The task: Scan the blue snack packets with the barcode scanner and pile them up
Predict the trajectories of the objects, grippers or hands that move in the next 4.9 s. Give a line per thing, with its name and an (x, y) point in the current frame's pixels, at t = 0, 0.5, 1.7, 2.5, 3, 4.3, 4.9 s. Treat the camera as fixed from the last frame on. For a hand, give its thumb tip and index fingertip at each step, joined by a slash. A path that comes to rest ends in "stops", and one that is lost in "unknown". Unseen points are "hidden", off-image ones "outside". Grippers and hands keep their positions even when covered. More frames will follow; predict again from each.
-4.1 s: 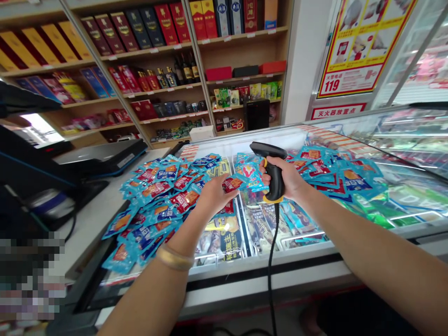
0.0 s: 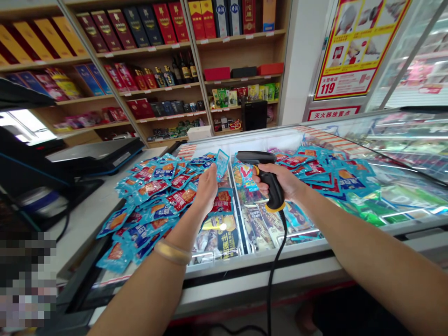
black and yellow barcode scanner: (267, 176) (328, 153) (261, 165) (261, 178) (258, 186) (322, 152) (276, 164)
blue and red snack packet: (221, 164) (270, 157) hidden hidden hidden hidden hidden
blue and red snack packet: (222, 202) (222, 202) (224, 200) (212, 182) (211, 174) (275, 156) hidden
left hand: (217, 161)/(223, 171) (268, 155)/(268, 148) (228, 221)/(230, 186) (217, 172)/(221, 166) (232, 181)/(227, 177) (269, 150)/(268, 149) (206, 174)/(202, 158)
right hand: (257, 168)/(256, 174) (321, 140)/(317, 147) (253, 154)/(251, 160) (253, 169)/(251, 175) (247, 178)/(246, 185) (319, 140)/(313, 146) (270, 153)/(268, 160)

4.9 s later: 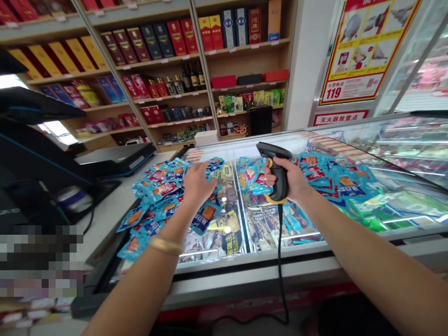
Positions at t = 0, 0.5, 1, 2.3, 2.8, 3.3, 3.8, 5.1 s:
black and yellow barcode scanner: (278, 169) (237, 188) (241, 190) (259, 172) (305, 164) (289, 169) (240, 182) (243, 192)
blue snack packet: hidden (180, 175) (183, 162) (227, 167) (275, 173) (266, 179) hidden hidden
left hand: (213, 177)/(209, 162) (189, 180)/(182, 174) (178, 167)/(188, 175) (224, 173)/(225, 172) (281, 185)/(273, 170) (240, 180)/(238, 161) (182, 196)/(171, 174) (203, 180)/(206, 175)
right hand: (272, 159)/(270, 164) (228, 179)/(227, 185) (232, 180)/(232, 186) (253, 162)/(253, 168) (300, 153)/(299, 160) (283, 161)/(283, 165) (232, 172)/(232, 179) (231, 184)/(234, 189)

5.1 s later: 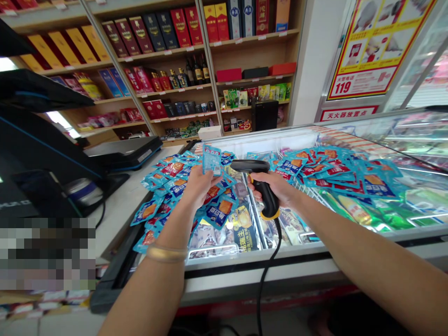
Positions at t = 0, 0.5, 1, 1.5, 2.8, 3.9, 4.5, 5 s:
black and yellow barcode scanner: (262, 185) (262, 186) (301, 160) (330, 153) (263, 178) (264, 178) (351, 159) (354, 158)
blue snack packet: (211, 160) (214, 161) (258, 154) (295, 161) hidden hidden hidden hidden
blue snack packet: hidden hidden hidden hidden (198, 153) (220, 163) (301, 158) (307, 161)
left hand: (217, 173)/(220, 168) (218, 174)/(220, 169) (250, 170)/(254, 155) (304, 172)/(287, 155) (190, 156)/(199, 163) (213, 164)/(217, 173) (294, 162)/(298, 154) (300, 167)/(293, 151)
right hand: (249, 176)/(251, 182) (248, 178)/(251, 184) (294, 150)/(294, 156) (326, 141)/(324, 149) (254, 169)/(255, 176) (255, 169)/(255, 175) (346, 148)/(342, 154) (349, 146)/(344, 153)

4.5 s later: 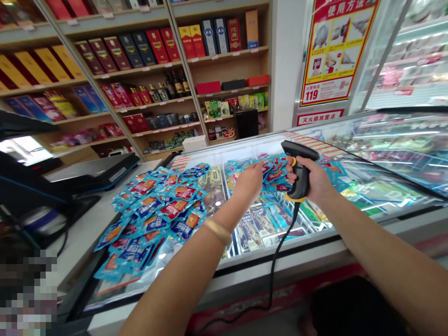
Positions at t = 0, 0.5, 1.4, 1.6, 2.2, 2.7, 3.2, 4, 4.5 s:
black and yellow barcode scanner: (300, 167) (301, 166) (232, 181) (231, 184) (227, 196) (229, 192) (298, 167) (288, 164) (228, 183)
blue snack packet: hidden hidden (175, 182) (177, 173) (180, 175) (183, 174) (260, 167) hidden hidden
left hand: (259, 171)/(264, 163) (264, 176)/(259, 161) (180, 188)/(187, 187) (175, 179)/(182, 181) (179, 180)/(184, 180) (182, 180)/(186, 184) (251, 169)/(256, 159) (233, 173)/(237, 163) (197, 210)/(179, 193)
right hand: (294, 157)/(293, 163) (295, 156)/(294, 162) (224, 172)/(226, 178) (223, 175)/(224, 181) (214, 189)/(219, 193) (218, 184)/(221, 189) (292, 159)/(290, 162) (281, 154)/(280, 160) (219, 174)/(220, 179)

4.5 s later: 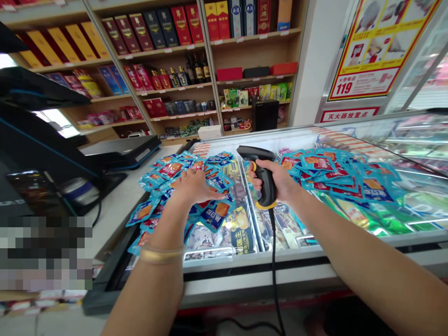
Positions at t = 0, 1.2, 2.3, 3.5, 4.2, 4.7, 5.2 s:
black and yellow barcode scanner: (262, 173) (264, 179) (292, 166) (275, 163) (240, 187) (240, 187) (238, 190)
blue snack packet: hidden (217, 165) (245, 156) hidden hidden hidden hidden
blue snack packet: hidden hidden hidden hidden (194, 183) (178, 172) (188, 174)
left hand: (222, 198)/(204, 178) (207, 152)/(222, 163) (249, 158)/(244, 154) (209, 172)/(200, 159) (195, 189)/(194, 179) (167, 171)/(166, 160) (183, 172)/(191, 170)
right hand: (254, 161)/(253, 168) (255, 170)/(253, 176) (284, 154)/(280, 161) (266, 149)/(265, 157) (233, 178)/(232, 182) (231, 177)/(230, 182) (228, 180)/(227, 187)

